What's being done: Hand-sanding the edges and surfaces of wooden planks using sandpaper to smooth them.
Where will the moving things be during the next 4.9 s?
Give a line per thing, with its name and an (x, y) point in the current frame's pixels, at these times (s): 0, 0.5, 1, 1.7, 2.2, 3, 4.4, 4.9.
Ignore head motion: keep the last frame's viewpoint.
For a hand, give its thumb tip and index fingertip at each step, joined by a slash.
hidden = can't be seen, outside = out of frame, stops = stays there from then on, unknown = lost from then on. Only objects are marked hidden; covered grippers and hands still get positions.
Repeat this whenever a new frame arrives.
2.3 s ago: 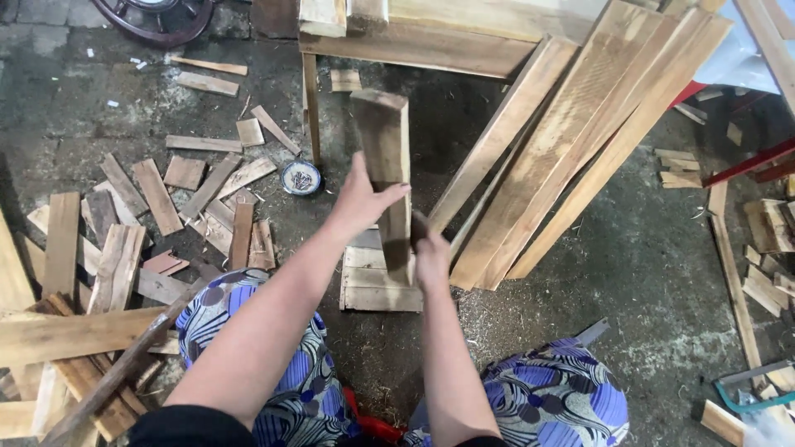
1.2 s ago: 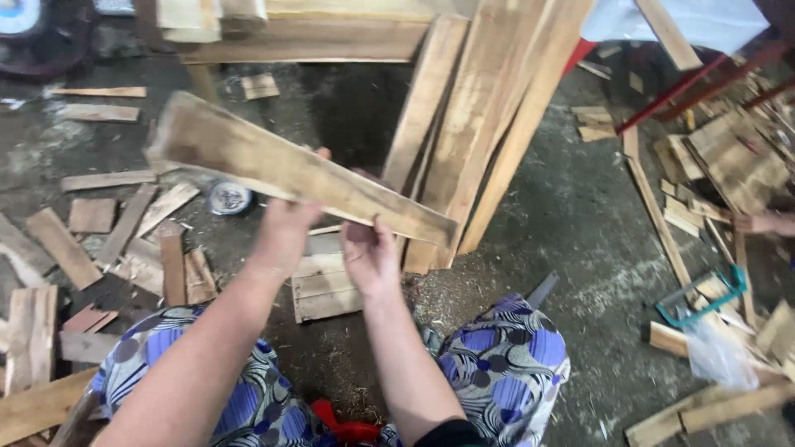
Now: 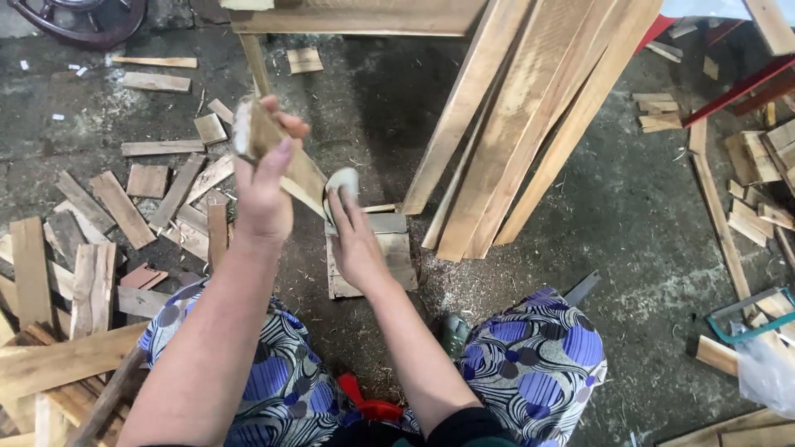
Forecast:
wooden plank with a whitish end: (288, 168) (288, 169) (304, 186) (324, 197) (348, 213) (317, 192) (314, 195) (305, 184)
sandpaper sheet, dark red with pale backing: (340, 190) (340, 185) (369, 262) (360, 257) (364, 263) (349, 199) (372, 240) (370, 241)
left hand: (290, 134)/(282, 105) (270, 138)/(246, 90) (277, 141)/(247, 98) (307, 157)/(268, 107) (333, 195)/(309, 139) (300, 161)/(268, 109) (279, 150)/(260, 108) (282, 130)/(253, 83)
right hand: (333, 238)/(331, 191) (329, 211)/(324, 204) (425, 229)/(422, 223) (365, 245)/(368, 250) (368, 246)/(360, 258) (324, 257)/(337, 184) (378, 266)/(369, 233) (377, 263)/(365, 226)

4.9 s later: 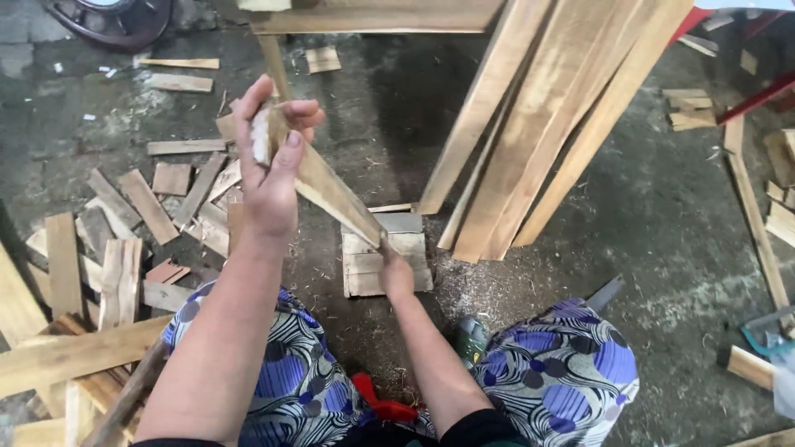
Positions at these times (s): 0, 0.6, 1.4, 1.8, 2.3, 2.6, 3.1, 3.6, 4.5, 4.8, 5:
wooden plank with a whitish end: (320, 186) (325, 189) (340, 179) (317, 174) (289, 183) (305, 182) (311, 189) (352, 191) (346, 177) stops
sandpaper sheet, dark red with pale backing: (386, 243) (398, 244) (376, 215) (387, 237) (367, 228) (372, 223) (402, 253) (406, 237) (392, 274) stops
left hand: (298, 133)/(271, 86) (294, 148)/(307, 112) (367, 172)/(334, 106) (311, 125)/(273, 101) (257, 107)/(231, 125) (294, 132)/(242, 128) (302, 127)/(245, 125) (356, 148)/(335, 137) (360, 145)/(335, 109) (370, 149)/(341, 110) (367, 147)/(339, 109)
right hand: (393, 266)/(382, 228) (402, 252)/(394, 228) (369, 234)/(366, 194) (390, 258)/(385, 231) (380, 256)/(368, 222) (371, 241)/(361, 212) (401, 276)/(406, 243) (393, 261)/(400, 233) (383, 231)/(385, 201) (381, 235)/(377, 199) (384, 236)/(376, 201)

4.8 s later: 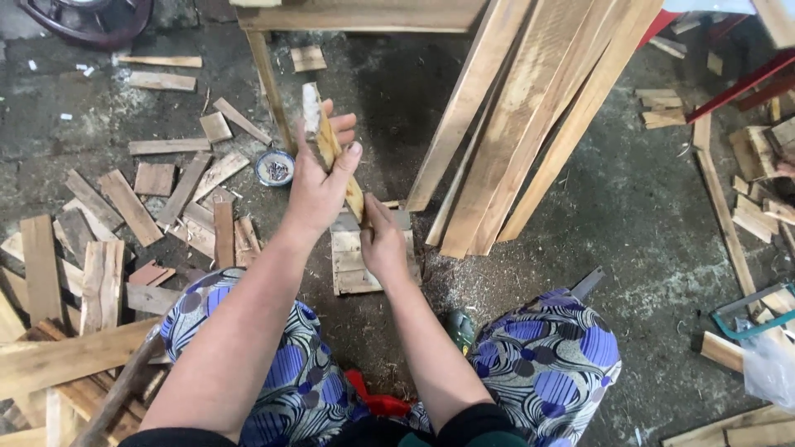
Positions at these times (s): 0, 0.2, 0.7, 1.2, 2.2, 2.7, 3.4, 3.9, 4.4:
wooden plank with a whitish end: (338, 168) (339, 171) (348, 176) (354, 173) (344, 176) (341, 183) (337, 191) (318, 173) (324, 174)
sandpaper sheet, dark red with pale backing: (375, 277) (375, 277) (375, 277) (375, 277) (375, 277) (375, 277) (375, 277) (375, 277) (410, 259)
hand saw with a dark blade: (588, 284) (588, 284) (588, 284) (588, 284) (588, 284) (588, 284) (591, 315) (567, 296) (567, 296)
left hand: (358, 144)/(329, 105) (355, 142)/(326, 104) (364, 150)/(344, 109) (376, 160)/(362, 116) (345, 126)/(324, 94) unknown
right hand: (369, 230)/(364, 195) (373, 231)/(364, 197) (374, 214)/(374, 203) (380, 212)/(378, 211) (432, 212)/(430, 205) (608, 354)/(605, 348) (561, 337)/(563, 329) (396, 277)/(400, 250) (388, 271)/(399, 251)

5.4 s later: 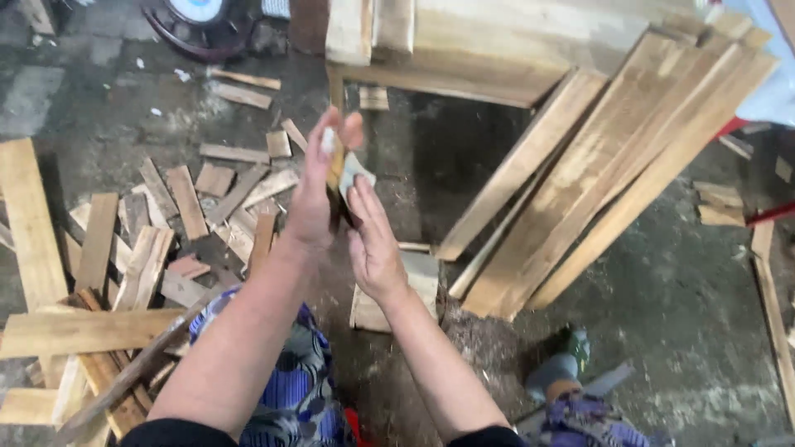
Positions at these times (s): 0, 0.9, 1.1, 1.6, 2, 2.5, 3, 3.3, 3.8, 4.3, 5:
wooden plank with a whitish end: (335, 174) (362, 207) (366, 217) (382, 209) (370, 201) (360, 204) (377, 189) (376, 194) (370, 193) (362, 204) (369, 199)
sandpaper sheet, dark red with pale backing: (355, 178) (388, 213) (395, 218) (403, 225) (412, 275) (425, 267) (404, 173) (428, 268) (391, 211) (392, 232) (371, 225)
left hand: (327, 154)/(335, 118) (367, 180)/(360, 131) (367, 172)/(359, 144) (391, 180)/(390, 134) (363, 159)/(357, 132) (362, 153)/(327, 148) (384, 168)/(368, 160) (363, 154)/(351, 152) (363, 178)/(375, 148) (348, 163)/(338, 137) (343, 165)/(343, 140)
right hand: (354, 230)/(352, 191) (399, 245)/(383, 207) (403, 242)/(384, 207) (410, 255)/(397, 224) (414, 285)/(414, 262) (416, 283)/(420, 261) (405, 211)/(401, 174) (420, 284)/(423, 259) (386, 245)/(376, 215) (396, 243)/(392, 221) (373, 248)/(361, 225)

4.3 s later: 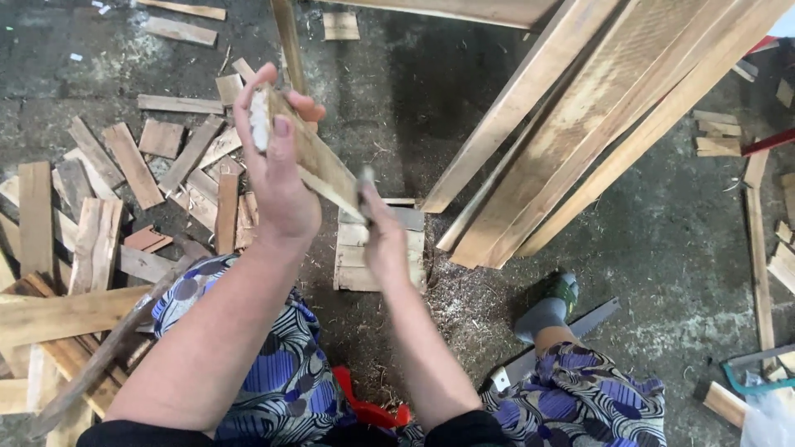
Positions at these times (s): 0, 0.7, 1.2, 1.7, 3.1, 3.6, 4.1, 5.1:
wooden plank with a whitish end: (314, 168) (324, 159) (328, 177) (310, 179) (299, 154) (319, 179) (311, 178) (361, 217)
sandpaper sheet, dark red with pale backing: (365, 189) (335, 186) (413, 250) (403, 208) (358, 189) (344, 87) (379, 242) (394, 211)
left hand: (284, 114)/(271, 73) (276, 118)/(279, 77) (258, 105)/(284, 92) (244, 106)/(266, 94) (245, 104)/(290, 48) (310, 139)/(311, 56) (245, 111)/(278, 49) (371, 213)/(353, 156)
right hand: (370, 202)/(364, 175) (340, 214)/(323, 186) (423, 257)/(419, 248) (417, 222)/(417, 206) (347, 222)/(347, 187) (357, 165)/(331, 109) (375, 245)/(375, 229) (396, 223)/(377, 197)

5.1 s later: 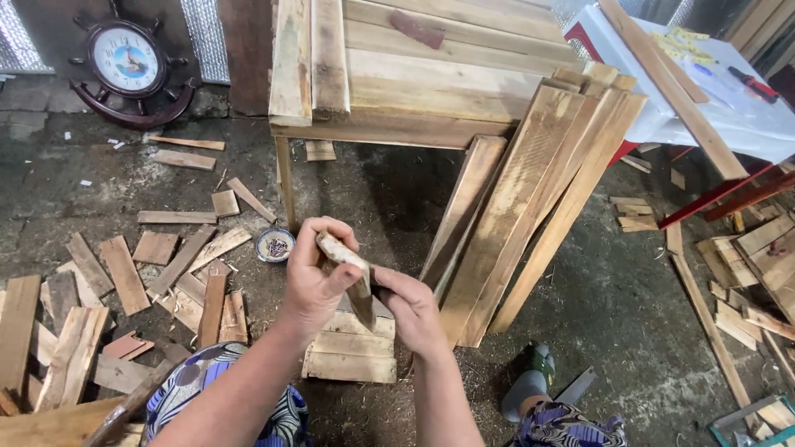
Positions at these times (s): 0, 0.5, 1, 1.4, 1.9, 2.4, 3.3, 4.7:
wooden plank with a whitish end: (354, 279) (332, 285) (320, 282) (318, 273) (335, 265) (336, 277) (334, 274) (337, 250)
sandpaper sheet, dark red with pale backing: (376, 284) (371, 302) (366, 311) (345, 276) (385, 301) (363, 311) (376, 303) (357, 269)
left hand: (363, 272)/(346, 237) (303, 231)/(292, 229) (275, 217)/(268, 219) (286, 216)/(281, 224) (306, 224)/(306, 211) (321, 237)/(324, 193) (345, 238)/(352, 216) (343, 223)/(334, 199)
right hand: (378, 295)/(362, 274) (380, 311)/(365, 295) (376, 322)/(358, 304) (356, 300)/(345, 270) (381, 318)/(379, 300) (365, 323)/(357, 293) (374, 311)/(366, 296) (359, 294)/(346, 263)

